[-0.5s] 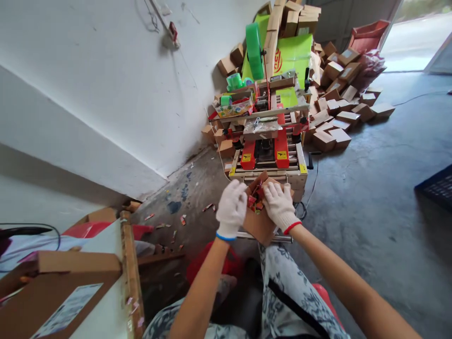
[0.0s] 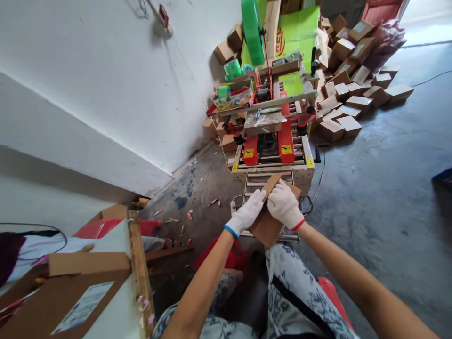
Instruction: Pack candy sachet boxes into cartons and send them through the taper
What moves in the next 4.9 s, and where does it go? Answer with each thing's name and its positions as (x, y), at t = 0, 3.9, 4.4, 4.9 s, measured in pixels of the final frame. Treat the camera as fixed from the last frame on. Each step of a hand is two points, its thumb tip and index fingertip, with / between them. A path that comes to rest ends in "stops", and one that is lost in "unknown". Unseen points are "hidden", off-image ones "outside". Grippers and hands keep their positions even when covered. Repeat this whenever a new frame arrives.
cardboard box of candy sachets: hidden outside (161, 297) (272, 209)
left hand: (262, 203)/(264, 194) outside unknown
right hand: (268, 199)/(266, 201) outside (197, 258)/(205, 218) (296, 215)/(288, 182)

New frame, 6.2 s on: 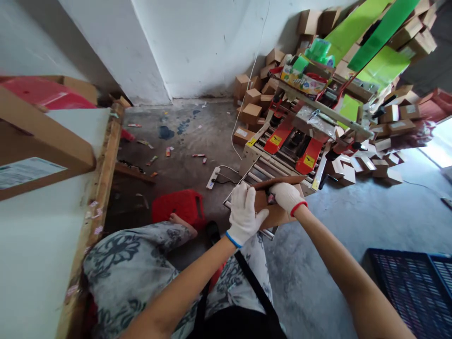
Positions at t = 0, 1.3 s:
left hand: (263, 210)/(252, 188) (273, 214)/(274, 202)
right hand: (273, 193)/(268, 193) (271, 236)/(276, 211)

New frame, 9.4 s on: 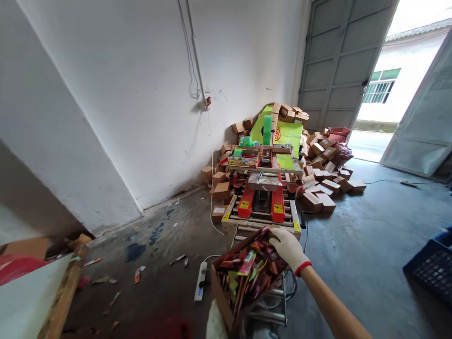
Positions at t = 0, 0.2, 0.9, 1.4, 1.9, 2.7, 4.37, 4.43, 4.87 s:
cardboard box of candy sachets: (249, 278) (257, 267) (251, 268) (260, 271) (258, 271) (261, 230) hidden hidden hidden
cardboard box of candy sachets: hidden hidden hidden hidden hidden hidden outside outside (241, 273)
right hand: (271, 239)/(267, 237) (277, 239)/(274, 229) (258, 242)/(262, 244) (248, 266)/(249, 254) (255, 253)/(253, 235) (258, 256)/(254, 226) outside unknown

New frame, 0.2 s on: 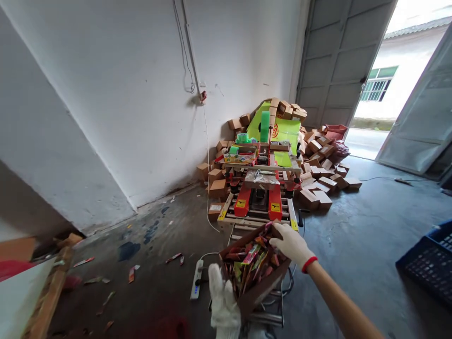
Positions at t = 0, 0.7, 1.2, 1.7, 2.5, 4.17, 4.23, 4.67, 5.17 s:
cardboard box of candy sachets: (254, 268) (248, 269) (258, 272) (256, 273) (259, 230) hidden hidden hidden hidden
cardboard box of candy sachets: hidden hidden hidden hidden hidden outside outside (239, 274) (252, 265)
left hand: (231, 280)/(221, 261) (243, 265)/(230, 243) (250, 285)/(234, 261) (249, 271)/(248, 256) (227, 263)/(229, 259) unknown
right hand: (275, 240)/(273, 230) (255, 242)/(260, 244) (245, 268)/(246, 256) (253, 255)/(251, 236) (255, 257)/(252, 226) outside unknown

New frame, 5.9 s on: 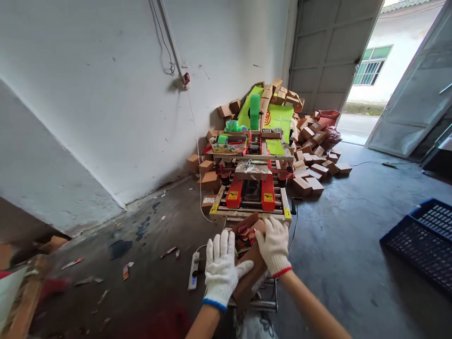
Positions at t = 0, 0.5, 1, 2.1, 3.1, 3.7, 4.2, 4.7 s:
cardboard box of candy sachets: (247, 259) (252, 260) (246, 260) (253, 251) hidden hidden hidden hidden
cardboard box of candy sachets: outside outside outside outside outside outside outside (240, 269)
left hand: (249, 260)/(231, 234) (245, 259)/(238, 239) (236, 241)/(233, 242) (241, 251)/(242, 235) unknown
right hand: (256, 233)/(261, 225) (246, 244)/(245, 239) unknown

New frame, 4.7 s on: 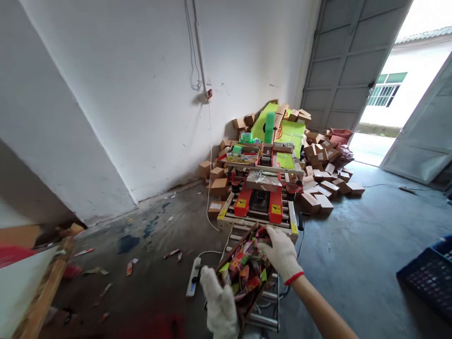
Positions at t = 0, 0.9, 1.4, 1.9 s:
cardboard box of candy sachets: (247, 275) (238, 279) (240, 279) (254, 286)
left hand: (238, 279)/(230, 262) (234, 277)/(237, 262) (228, 248)/(230, 242) (242, 276)/(235, 250)
right hand: (262, 244)/(266, 231) (239, 249)/(243, 249) (235, 257)/(240, 254) (260, 240)/(258, 233)

